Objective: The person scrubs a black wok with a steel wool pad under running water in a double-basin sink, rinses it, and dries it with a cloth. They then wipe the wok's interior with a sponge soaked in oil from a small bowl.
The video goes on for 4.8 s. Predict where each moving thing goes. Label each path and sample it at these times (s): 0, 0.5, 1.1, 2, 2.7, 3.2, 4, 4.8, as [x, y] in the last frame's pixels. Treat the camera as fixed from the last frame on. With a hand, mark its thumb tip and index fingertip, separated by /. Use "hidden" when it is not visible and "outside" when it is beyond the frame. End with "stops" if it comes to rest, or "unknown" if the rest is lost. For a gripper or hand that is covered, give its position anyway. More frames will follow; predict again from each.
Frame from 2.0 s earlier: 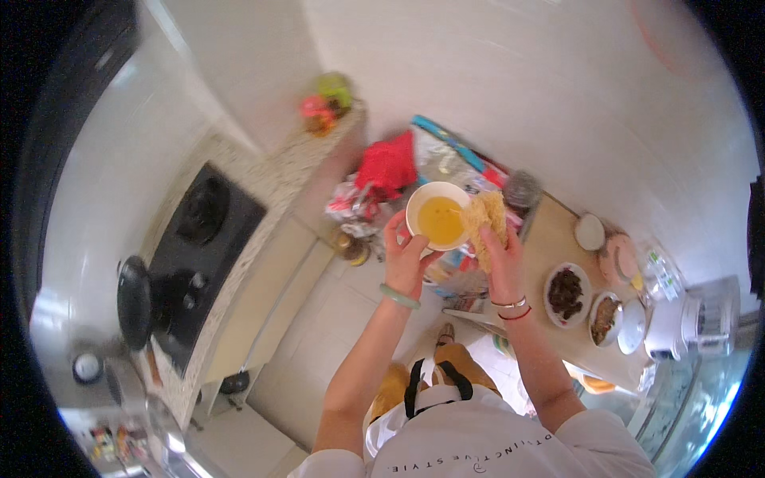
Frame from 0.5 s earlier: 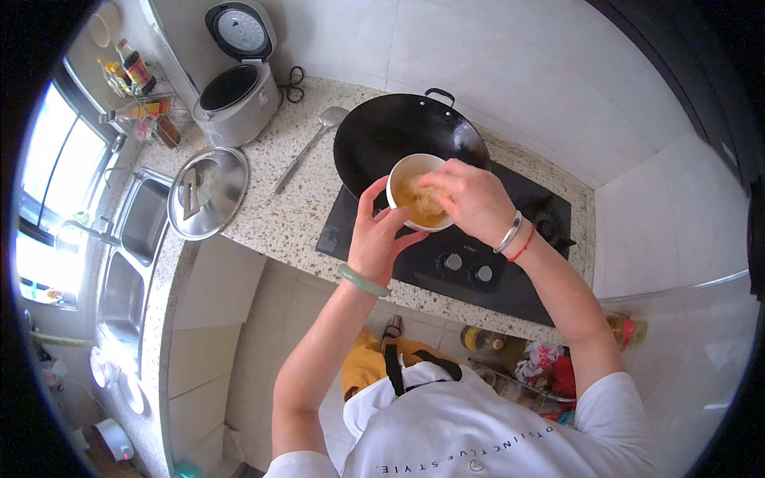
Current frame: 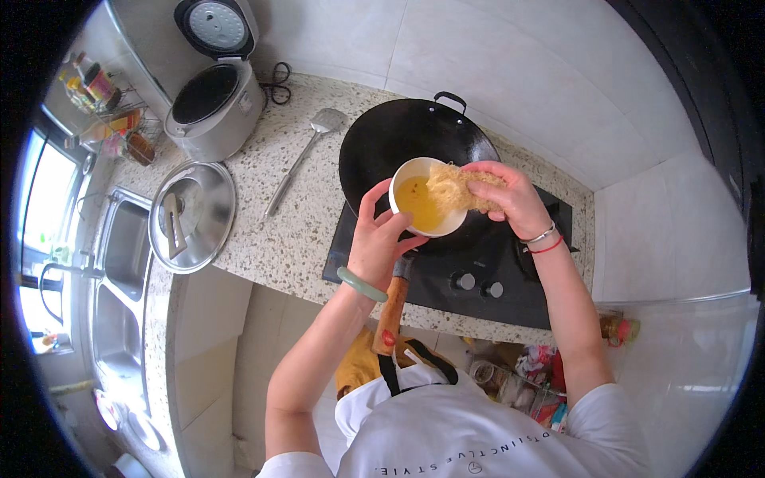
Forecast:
small white bowl of oil: [427, 197] [415, 182] [361, 162] [358, 169] [375, 171] [379, 173] [383, 176] [394, 197]
tan loofah sponge: [458, 189] [457, 170] [425, 177] [461, 151] [446, 220] [448, 198] [418, 164] hidden
left hand: [411, 215]/[394, 184] [396, 196]/[384, 170] [341, 178]/[330, 158] [335, 186]/[324, 163] [354, 189]/[340, 164] [357, 193]/[345, 169] [367, 195]/[349, 170] [377, 217]/[357, 191]
right hand: [472, 184]/[463, 174] [474, 167]/[465, 156] [439, 185]/[432, 175] [467, 163]/[460, 157] [459, 220]/[451, 216] [460, 201]/[454, 196] [433, 174]/[425, 159] [395, 202]/[395, 191]

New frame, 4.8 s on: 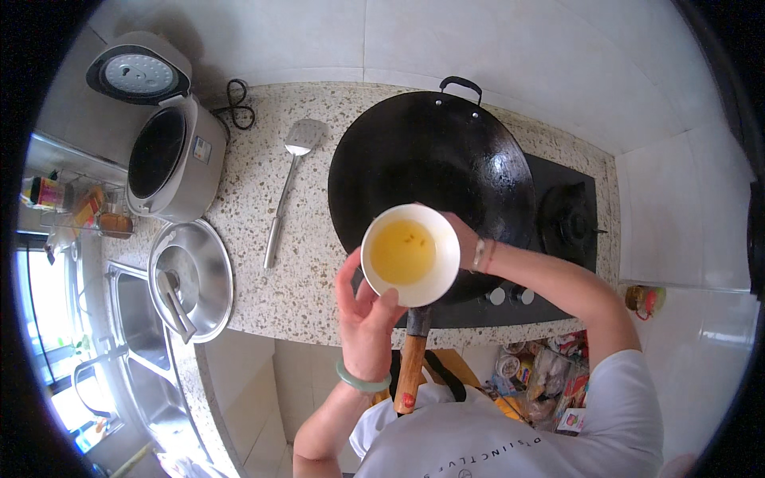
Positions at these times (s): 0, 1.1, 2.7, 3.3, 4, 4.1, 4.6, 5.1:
small white bowl of oil: [410, 255] [437, 287] [433, 306] [431, 304] [374, 318] [358, 322] [323, 327] [377, 321]
tan loofah sponge: hidden [441, 107] [491, 161] [507, 165] [420, 149] [382, 172] [470, 230] [461, 220]
left hand: [394, 289]/[362, 251] [425, 322]/[396, 282] [422, 341]/[390, 302] [416, 340]/[383, 299] [360, 356]/[323, 315] [347, 359]/[311, 320] [316, 365]/[282, 329] [363, 357]/[328, 319]
right hand: [409, 234]/[406, 217] [448, 124]/[445, 103] [498, 184]/[481, 174] [517, 180]/[507, 176] [432, 164]/[421, 154] [396, 181]/[388, 167] [477, 233]/[465, 224] [469, 224]/[456, 217]

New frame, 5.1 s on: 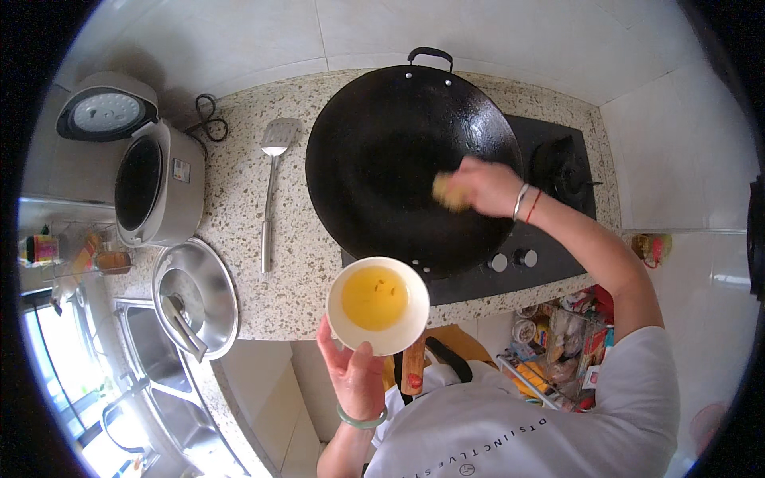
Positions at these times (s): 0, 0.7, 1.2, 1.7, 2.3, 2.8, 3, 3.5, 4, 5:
small white bowl of oil: [378, 306] [414, 304] [419, 304] [423, 306] [424, 303] [424, 302] [422, 305] [355, 300] [301, 278] [427, 205]
tan loofah sponge: [451, 191] [472, 143] [439, 93] [393, 94] [434, 147] [456, 155] [469, 127] [435, 256] [388, 218] [501, 179]
left hand: [368, 345]/[328, 311] [401, 336]/[363, 305] [407, 338]/[371, 304] [412, 340]/[377, 305] [413, 340]/[377, 303] [411, 338]/[377, 301] [408, 341]/[374, 304] [341, 341]/[306, 302] [289, 322]/[261, 283] [403, 238]/[378, 198]
right hand: [459, 194]/[445, 189] [483, 155]/[467, 147] [455, 111]/[443, 100] [418, 101]/[399, 98] [454, 154]/[441, 152] [473, 162]/[460, 159] [482, 147]/[472, 137] [449, 256]/[434, 243] [397, 225]/[391, 209] [513, 186]/[489, 161]

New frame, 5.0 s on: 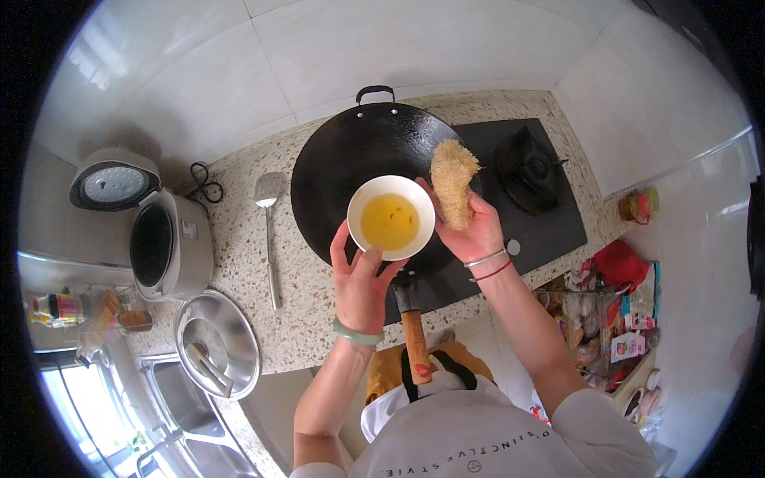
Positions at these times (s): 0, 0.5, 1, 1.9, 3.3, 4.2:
small white bowl of oil: [391, 217] [554, 294] [653, 385] [663, 384] [664, 364] [678, 379]
tan loofah sponge: [453, 182] [541, 234] [629, 350] [643, 397] [646, 372] [650, 363]
left hand: [376, 248]/[352, 221] [468, 284]/[445, 242] [604, 360]/[603, 329] [651, 374]/[652, 365] [650, 354]/[650, 343] [648, 366]/[648, 350]
right hand: [464, 184]/[440, 169] [554, 243]/[536, 217] [631, 362]/[632, 339] [643, 403]/[645, 395] [647, 378]/[646, 373] [654, 370]/[652, 355]

